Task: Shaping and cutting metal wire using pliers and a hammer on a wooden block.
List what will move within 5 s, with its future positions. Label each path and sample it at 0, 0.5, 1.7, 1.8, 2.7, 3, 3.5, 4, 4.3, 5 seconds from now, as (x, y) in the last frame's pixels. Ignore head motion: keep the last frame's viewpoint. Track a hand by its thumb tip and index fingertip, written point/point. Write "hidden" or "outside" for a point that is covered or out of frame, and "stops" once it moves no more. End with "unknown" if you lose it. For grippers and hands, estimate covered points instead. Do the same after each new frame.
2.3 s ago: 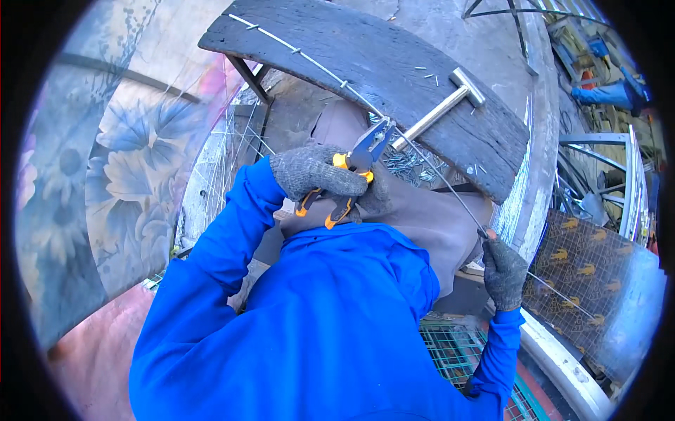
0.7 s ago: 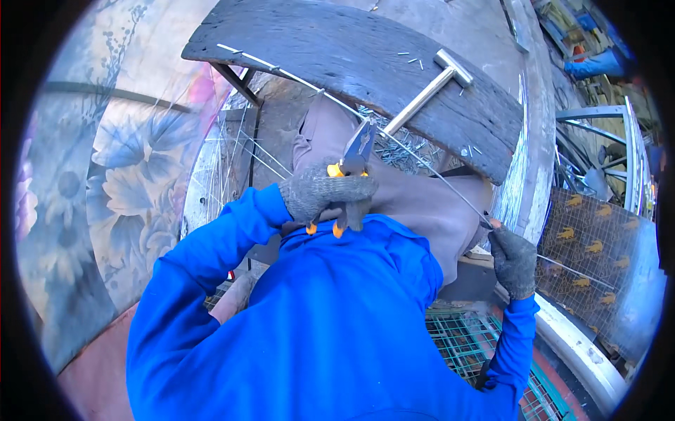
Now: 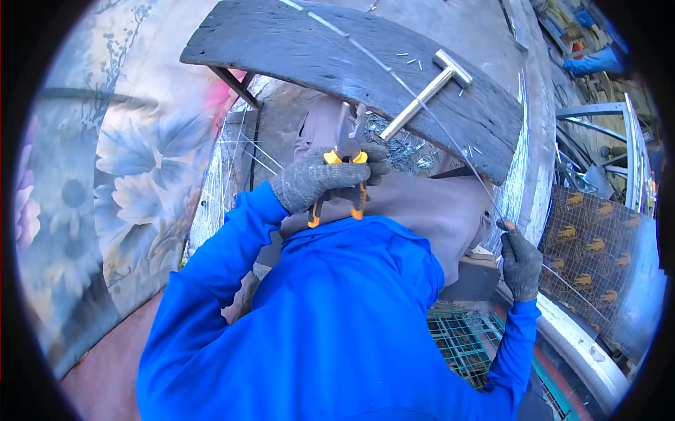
pliers with orange and black handles: (345, 160) (332, 163) (337, 163) (337, 164) (343, 171) (349, 176) (360, 198) (380, 220) (390, 232) (385, 201)
long metal wire: (438, 123) (423, 142) (420, 156) (420, 155) (422, 157) (427, 159) (419, 178) (416, 195) (426, 198) (426, 180)
left hand: (367, 163)/(381, 158) (343, 180)/(360, 177) (352, 176)/(355, 182) (350, 178)/(353, 183) (367, 181)/(367, 199) (372, 195)/(366, 203) (379, 214)/(375, 227) (395, 238)/(390, 249) (404, 247)/(397, 267) (403, 218)/(388, 230)
right hand: (507, 239)/(509, 224) (499, 247)/(501, 230) (497, 250)/(497, 236) (497, 249)/(497, 235) (500, 248)/(500, 230) (511, 245)/(509, 228) (485, 238)/(486, 225) (418, 206)/(424, 194) (436, 205)/(443, 200) (422, 213)/(428, 183)

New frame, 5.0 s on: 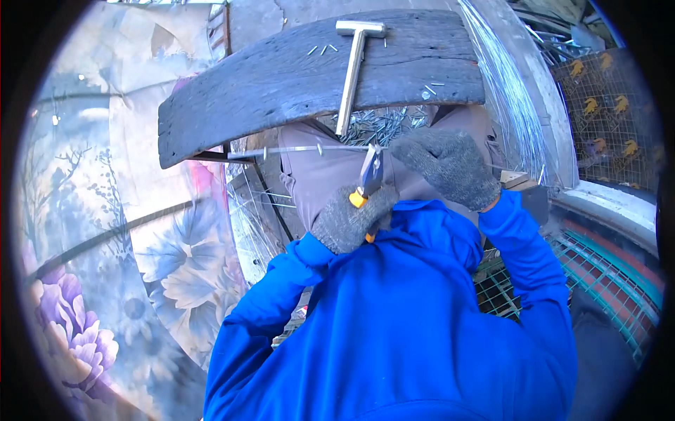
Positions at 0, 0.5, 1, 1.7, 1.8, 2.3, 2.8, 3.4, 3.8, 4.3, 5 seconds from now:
pliers with orange and black handles: (367, 189) (382, 207) (391, 224) (331, 199) (333, 203) (336, 213) (336, 214) (333, 215) (333, 213) (331, 213) (332, 204)
long metal wire: (390, 148) (401, 152) (406, 156) (394, 150) (390, 155) (387, 164) (384, 169) (381, 172) (382, 171) (382, 172) (377, 167)
left hand: (390, 196)/(388, 213) (403, 224)/(410, 231) (401, 241)/(407, 258) (343, 203)/(368, 194) (341, 203)/(374, 197) (342, 206)/(380, 212) (340, 204)/(376, 214) (339, 204)/(365, 222) (338, 209)/(361, 225) (339, 209)/(355, 226) (354, 208)/(354, 228)
right hand: (408, 181)/(391, 151) (414, 162)/(406, 150) (419, 168)/(407, 157) (410, 171)/(401, 154) (406, 174)/(397, 160) (401, 171)/(401, 165) (395, 178)/(393, 170) (393, 182)/(397, 172) (393, 181)/(397, 172) (396, 182)/(392, 173) (397, 186)/(379, 172)

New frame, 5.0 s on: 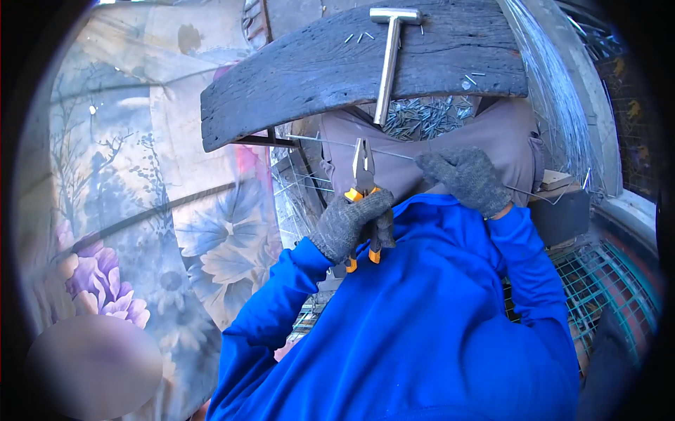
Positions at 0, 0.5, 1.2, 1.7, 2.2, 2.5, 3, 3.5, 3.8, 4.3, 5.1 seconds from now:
pliers with orange and black handles: (364, 195) (358, 193) (370, 217) (374, 227) (369, 225) (372, 225) (373, 223) (371, 223) (380, 215) (379, 207) (376, 199)
long metal wire: (415, 159) (410, 158) (418, 181) (414, 190) (414, 180) (417, 181) (418, 180) (433, 180) (442, 173) (429, 166) (418, 161)
left hand: (386, 200)/(386, 220) (374, 195)/(380, 208) (391, 240)/(388, 235) (395, 255)/(398, 246) (394, 246)/(401, 239) (395, 248)/(400, 243) (394, 241)/(393, 246) (391, 239)/(385, 247) (404, 231)/(400, 236) (405, 221)/(403, 228) (399, 204)/(402, 211)
right hand: (434, 179)/(416, 163) (436, 176)/(416, 159) (353, 148)/(326, 142) (314, 213)/(306, 212) (299, 193)/(296, 186) (303, 191)/(299, 181) (323, 189)/(293, 187) (476, 166)/(456, 152) (467, 191)/(461, 174) (433, 180)/(420, 168) (416, 169)/(422, 161)

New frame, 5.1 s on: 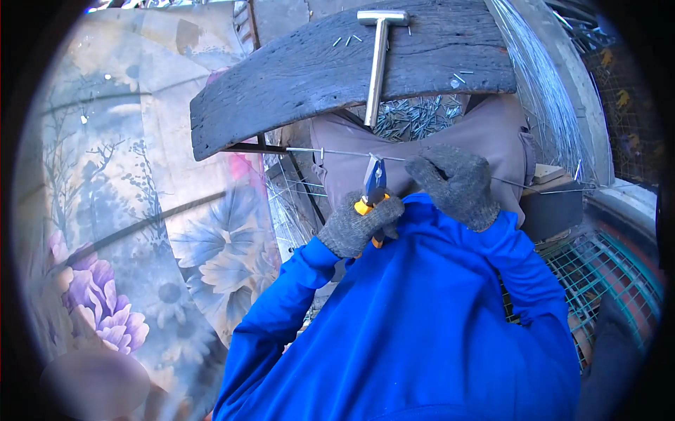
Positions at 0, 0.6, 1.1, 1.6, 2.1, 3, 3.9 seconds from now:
pliers with orange and black handles: (372, 200) (380, 201) (380, 214) (371, 202) (340, 202) (337, 206) (344, 226)
long metal wire: (413, 161) (426, 157) (429, 174) (424, 154) (415, 155) (414, 161) (416, 171)
left hand: (396, 205)/(399, 211) (408, 220)/(409, 224) (388, 255)/(401, 247) (389, 212)/(393, 204) (347, 205)/(384, 200) (357, 213)/(365, 231) (360, 230)/(379, 239)
right hand: (412, 169)/(418, 161) (424, 168)/(432, 159) (430, 182)/(431, 175) (427, 163)/(429, 153) (423, 167)/(418, 157) (418, 173)/(414, 159) (380, 177)/(363, 163)

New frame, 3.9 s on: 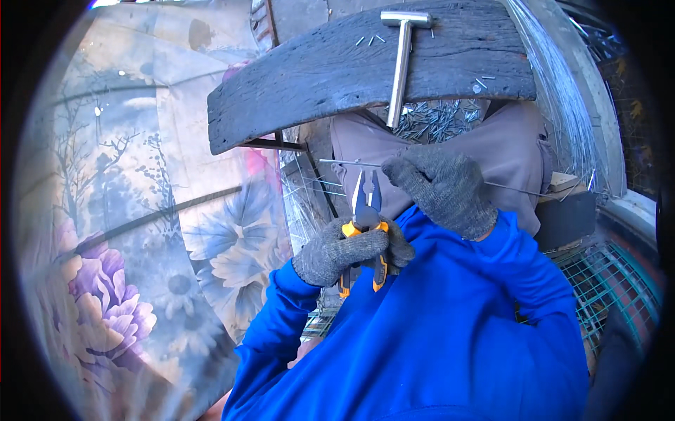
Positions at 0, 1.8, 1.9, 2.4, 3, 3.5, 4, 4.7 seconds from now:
pliers with orange and black handles: (365, 226) (272, 239) (269, 240) (271, 237) (274, 239) (284, 224) (354, 216) (384, 182)
long metal wire: (438, 174) (338, 197) (336, 199) (335, 198) (334, 200) (349, 189) (424, 172) (470, 138)
left hand: (382, 231)/(398, 240) (273, 234)/(301, 248) (272, 236)/(298, 250) (286, 236)/(292, 252) (294, 247)/(298, 251) (305, 229)/(311, 234) (379, 228)/(378, 233) (408, 196)/(413, 182)
right hand: (402, 179)/(386, 164) (315, 207)/(297, 193) (312, 208)/(295, 194) (319, 208)/(302, 194) (333, 215)/(316, 201) (348, 202)/(325, 190) (422, 186)/(402, 173) (466, 153)/(456, 136)

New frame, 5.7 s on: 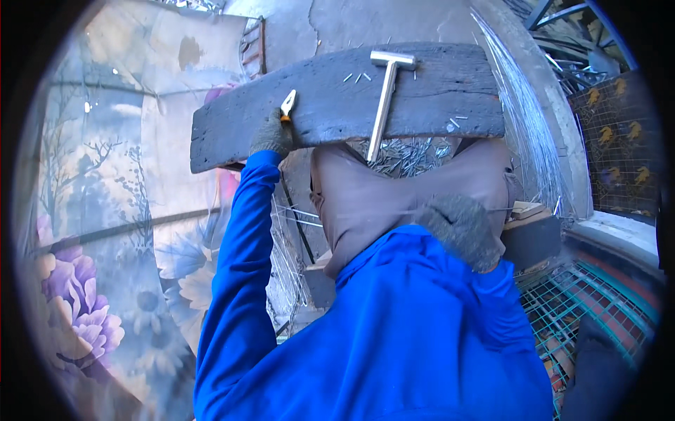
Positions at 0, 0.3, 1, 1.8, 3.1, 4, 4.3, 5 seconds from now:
silver metal hammer: (387, 93) (387, 93) (357, 81) (311, 107) stops
left hand: (290, 124)/(281, 112) (382, 110)/(364, 110) (363, 117)/(357, 119) (394, 85)/(367, 69) (419, 113)/(405, 94) (453, 133)/(450, 102) (456, 161)/(462, 136) (410, 199)/(414, 184)
right hand: (424, 213)/(428, 205) (421, 229)/(423, 218) (426, 220)/(428, 214) (413, 231)/(413, 220) (417, 220)/(423, 211) (417, 222)/(420, 214) (417, 228)/(422, 219) (361, 213)/(365, 189)

